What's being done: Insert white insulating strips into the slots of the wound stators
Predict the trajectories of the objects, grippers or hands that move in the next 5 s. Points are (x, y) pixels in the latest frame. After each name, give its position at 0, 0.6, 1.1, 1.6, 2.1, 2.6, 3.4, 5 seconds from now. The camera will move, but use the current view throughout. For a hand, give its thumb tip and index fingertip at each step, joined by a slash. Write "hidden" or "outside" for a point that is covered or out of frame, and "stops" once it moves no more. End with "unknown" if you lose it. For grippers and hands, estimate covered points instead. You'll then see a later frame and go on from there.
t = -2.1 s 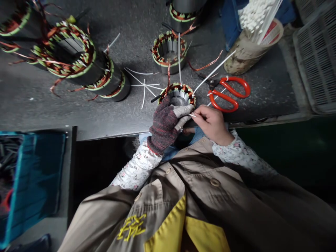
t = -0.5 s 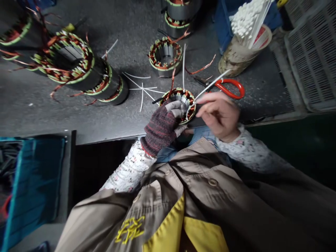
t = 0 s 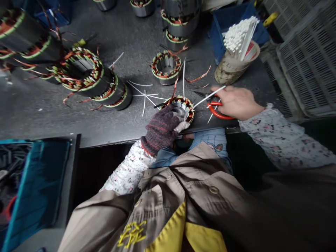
wound stator: (177, 113) (178, 114) (178, 114) (178, 114) (178, 114) (175, 115) (15, 13) (46, 46)
wound stator: (166, 67) (166, 67) (166, 67) (166, 67) (166, 67) (166, 67) (166, 67) (170, 113)
red-handled scissors: (216, 106) (213, 115) (217, 126) (210, 127) (218, 109) (227, 99) stops
white plastic strip: hidden hidden hidden (181, 106) (160, 78) hidden hidden hidden
left hand: (184, 126)/(183, 124) (187, 135)/(179, 125) (185, 134)/(185, 122) (175, 126)/(173, 122) (178, 125)/(183, 115) (172, 124)/(174, 120) (99, 69)/(75, 61) (180, 129)/(177, 121)
right hand: (217, 105)/(212, 93) (207, 113)/(203, 104) (213, 122)/(206, 115) (207, 126)/(202, 121) (202, 116)/(200, 101) (182, 127)/(177, 119) (191, 114)/(190, 109) (233, 68)/(234, 71)

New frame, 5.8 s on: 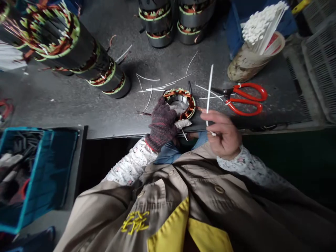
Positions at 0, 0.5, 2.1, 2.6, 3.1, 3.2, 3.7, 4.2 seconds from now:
wound stator: (180, 105) (178, 101) (177, 100) (176, 98) (175, 100) (177, 100) (179, 99) (183, 101)
white plastic strip: (209, 94) (197, 123) (199, 111) (196, 108) (205, 89) (207, 88) (199, 73) (213, 82)
left hand: (192, 118)/(185, 113) (191, 117)/(186, 98) (194, 115)/(185, 91) (191, 112)/(184, 91) (189, 115)/(182, 91) (183, 117)/(183, 96) (178, 112)/(175, 111) (183, 120)/(182, 115)
right hand: (210, 133)/(205, 131) (208, 128)/(204, 136) (214, 103)/(216, 118) (189, 127)/(187, 125) (199, 105)/(196, 107) (184, 128)/(179, 124) (184, 117)/(182, 117) (259, 39)/(261, 44)

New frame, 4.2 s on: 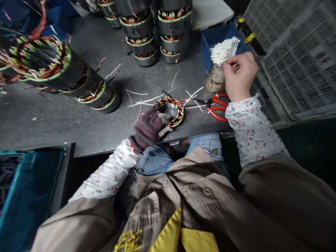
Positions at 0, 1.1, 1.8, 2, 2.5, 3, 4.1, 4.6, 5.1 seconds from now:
wound stator: (170, 112) (163, 115) (163, 115) (163, 115) (169, 116) (172, 116) (165, 115) stops
white plastic strip: (193, 95) (181, 84) (183, 84) (183, 83) (190, 85) (192, 80) (163, 79) stops
white plastic strip: (231, 55) (178, 124) (179, 124) (184, 125) (186, 119) (172, 131) (184, 91) stops
white plastic strip: hidden hidden hidden hidden hidden hidden (187, 127) (185, 134) (180, 124)
left hand: (171, 129)/(170, 125) (173, 125)/(166, 105) (174, 126)/(178, 120) (174, 125)/(177, 119) (180, 129)/(177, 127) (163, 130)/(168, 125) (177, 129)/(173, 121) (179, 129)/(173, 111) unknown
right hand: (224, 62)/(225, 65) (184, 129)/(183, 133) (175, 125)/(182, 129) (182, 126)/(186, 137) (189, 109)/(193, 122) (181, 132)/(175, 130) (197, 138)/(192, 140) (198, 144)/(195, 150) (179, 124)/(178, 129)

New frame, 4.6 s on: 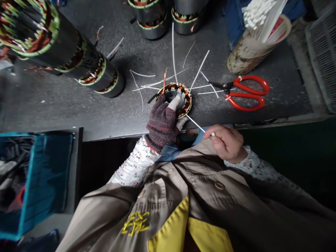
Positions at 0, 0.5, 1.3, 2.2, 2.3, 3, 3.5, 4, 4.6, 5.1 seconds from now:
wound stator: (175, 101) (174, 101) (172, 101) (178, 105) (179, 105) (173, 106) (174, 104) (173, 105) (173, 105) (25, 18)
red-handled scissors: (242, 91) (242, 91) (242, 91) (242, 91) (237, 89) (207, 106) (215, 119) (214, 111) (221, 97) (228, 84)
white plastic strip: (174, 52) (175, 52) (176, 52) (185, 59) (186, 60) (180, 61) hidden hidden hidden hidden
white plastic strip: (200, 70) (202, 70) (205, 69) (214, 81) (215, 82) (200, 89) (189, 68) (189, 68) hidden hidden
white plastic strip: (197, 125) (191, 112) (193, 117) (188, 103) (187, 102) (177, 107) (178, 100) (177, 108) hidden hidden
right hand: (212, 137)/(208, 144) (191, 113)/(189, 118) (192, 116)/(198, 130) (211, 103)/(214, 104) (229, 96)/(230, 91) (203, 102)/(201, 92) (210, 114)/(204, 104) (210, 112)/(205, 100) (214, 100)/(217, 85) (220, 95)/(218, 90)

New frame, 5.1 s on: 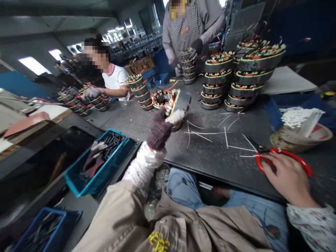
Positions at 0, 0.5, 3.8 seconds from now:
wound stator: (180, 105) (159, 87) (147, 92)
wound stator: (219, 61) (219, 61) (203, 73)
stack of wound stators: (215, 84) (215, 84) (198, 103)
red-handled scissors: (273, 156) (273, 157) (287, 157)
left hand: (184, 108)/(184, 106) (177, 106)/(173, 92) (213, 81)/(207, 69)
right hand: (264, 162)/(262, 158) (263, 161)/(261, 157) (217, 116)/(216, 107)

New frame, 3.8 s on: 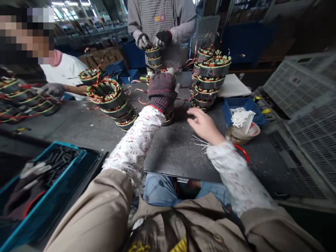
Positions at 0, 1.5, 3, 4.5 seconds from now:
wound stator: (164, 78) (185, 78) (180, 155) (178, 153)
stack of wound stators: (166, 106) (187, 110) stops
left hand: (176, 86)/(170, 72) (199, 93)/(196, 85) (188, 166)/(187, 161) (187, 165)/(187, 159)
right hand: (184, 119)/(182, 110) (215, 158)/(215, 154) (196, 134)/(194, 134) (175, 140)/(182, 138)

